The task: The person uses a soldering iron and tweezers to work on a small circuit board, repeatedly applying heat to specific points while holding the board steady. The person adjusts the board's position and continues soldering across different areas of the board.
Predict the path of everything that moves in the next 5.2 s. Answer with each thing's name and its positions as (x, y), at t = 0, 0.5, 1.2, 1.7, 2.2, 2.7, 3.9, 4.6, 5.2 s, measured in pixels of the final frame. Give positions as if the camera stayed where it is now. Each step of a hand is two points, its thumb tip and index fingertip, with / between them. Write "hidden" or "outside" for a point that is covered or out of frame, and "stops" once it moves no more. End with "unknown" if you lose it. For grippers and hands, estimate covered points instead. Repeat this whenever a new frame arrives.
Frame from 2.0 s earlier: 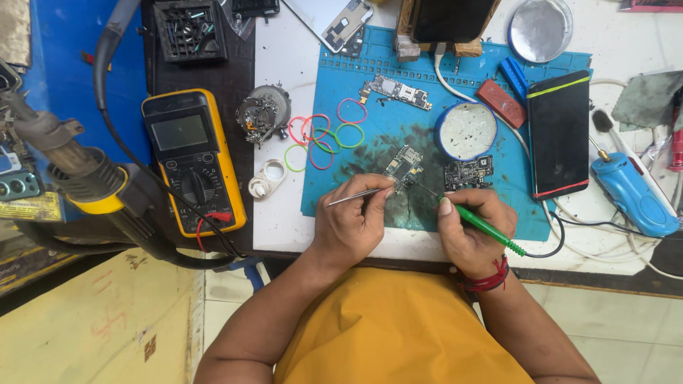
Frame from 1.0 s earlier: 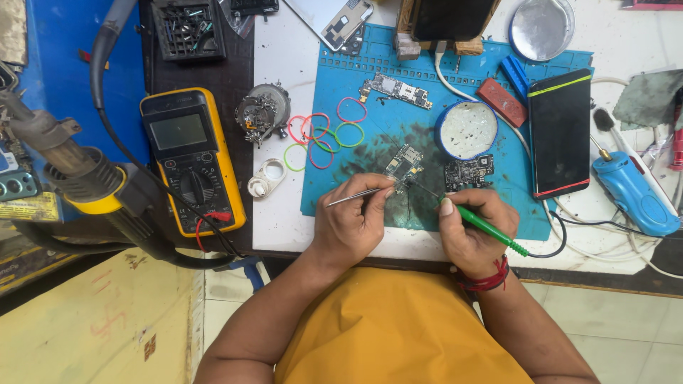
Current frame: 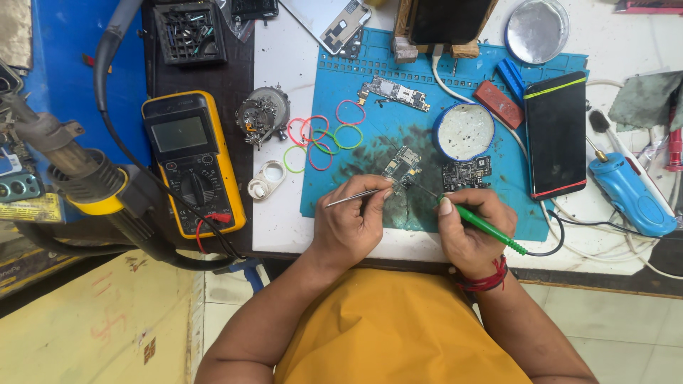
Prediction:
green soldering iron: (470, 217) (472, 219) (428, 200) (459, 231) (455, 229) stops
metal tweezers: (359, 195) (353, 194) (321, 195) (344, 195) (352, 197) stops
small green circuit board: (402, 167) (402, 167) (390, 178) (402, 178) stops
left hand: (386, 188)/(384, 184) (385, 189)/(383, 185) (358, 192)/(353, 180) (375, 189)/(374, 187) (379, 191)/(375, 192) stops
right hand: (446, 197)/(452, 198) (453, 199)/(453, 187) (401, 204)/(407, 171) (437, 214)/(444, 209) (432, 214)/(443, 214) stops

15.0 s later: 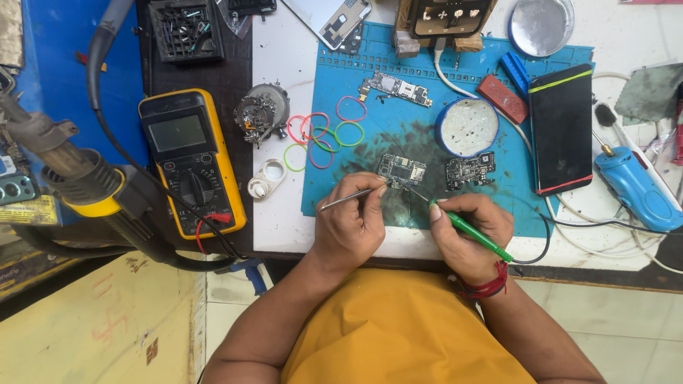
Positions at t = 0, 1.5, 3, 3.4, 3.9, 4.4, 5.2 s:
green soldering iron: (457, 221) (457, 220) (459, 220) (458, 219) (457, 218) (471, 216) (434, 206)
metal tweezers: (353, 196) (354, 197) (354, 195) (354, 195) (354, 195) (342, 191) (333, 198)
small green circuit board: (402, 171) (402, 171) (402, 171) (402, 171) (402, 171) (402, 171) (399, 184)
right hand: (434, 204)/(445, 205) (435, 206)/(444, 205) (436, 204)/(446, 204) (436, 204)/(446, 202) (435, 204)/(444, 201) (449, 201)/(452, 190) (422, 210)/(418, 189)

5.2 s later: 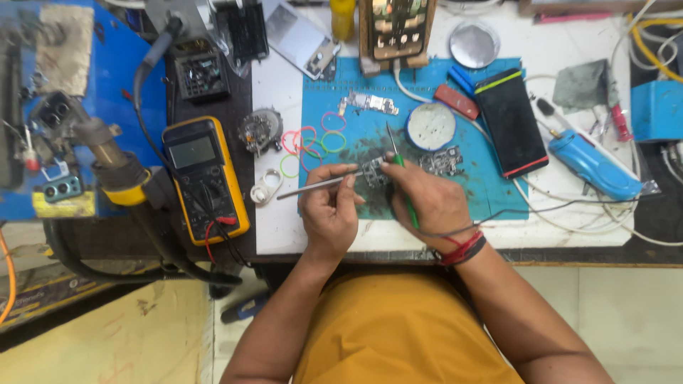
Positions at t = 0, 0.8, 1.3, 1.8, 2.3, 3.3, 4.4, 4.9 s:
green soldering iron: (403, 181) (491, 162) (488, 161) (481, 166) (491, 156) (445, 197) (441, 200) (438, 200)
metal tweezers: (318, 186) (364, 134) (390, 113) (388, 116) (370, 119) (337, 170) stops
small green circuit board: (375, 172) (386, 154) stops
left hand: (350, 178)/(346, 169) (390, 129)/(391, 113) (416, 107)/(418, 93) (410, 109)/(415, 97) (399, 115)/(401, 104) (363, 164)/(361, 158) stops
right hand: (395, 189)/(387, 165) (505, 169)/(483, 135) (499, 161)/(469, 137) (494, 166)/(460, 145) (518, 181)/(499, 137) (423, 184)/(430, 179) (419, 189)/(426, 184) (418, 190)/(424, 184)

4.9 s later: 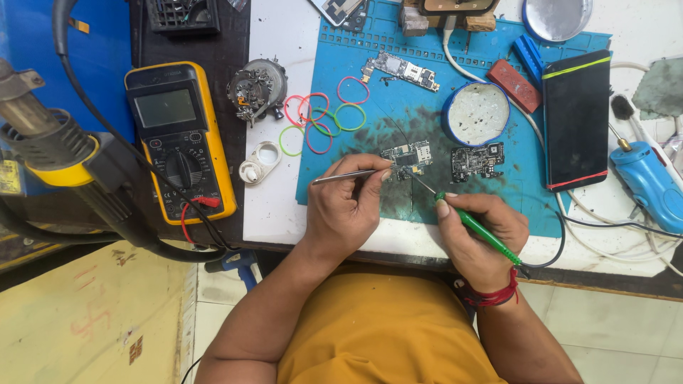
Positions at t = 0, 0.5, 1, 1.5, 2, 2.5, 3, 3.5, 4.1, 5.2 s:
green soldering iron: (466, 219) (468, 219) (464, 220) (470, 220) (462, 232) (460, 229) (460, 228) (460, 228) (460, 203) (482, 237)
right hand: (444, 203)/(452, 198) (447, 202)/(455, 198) (444, 205)/(451, 199) (449, 204)/(457, 199) (443, 208)/(455, 212) (438, 206)/(452, 209) (438, 205)/(452, 208) (438, 206)/(451, 209) (439, 191)/(437, 176) (473, 226)/(479, 206)

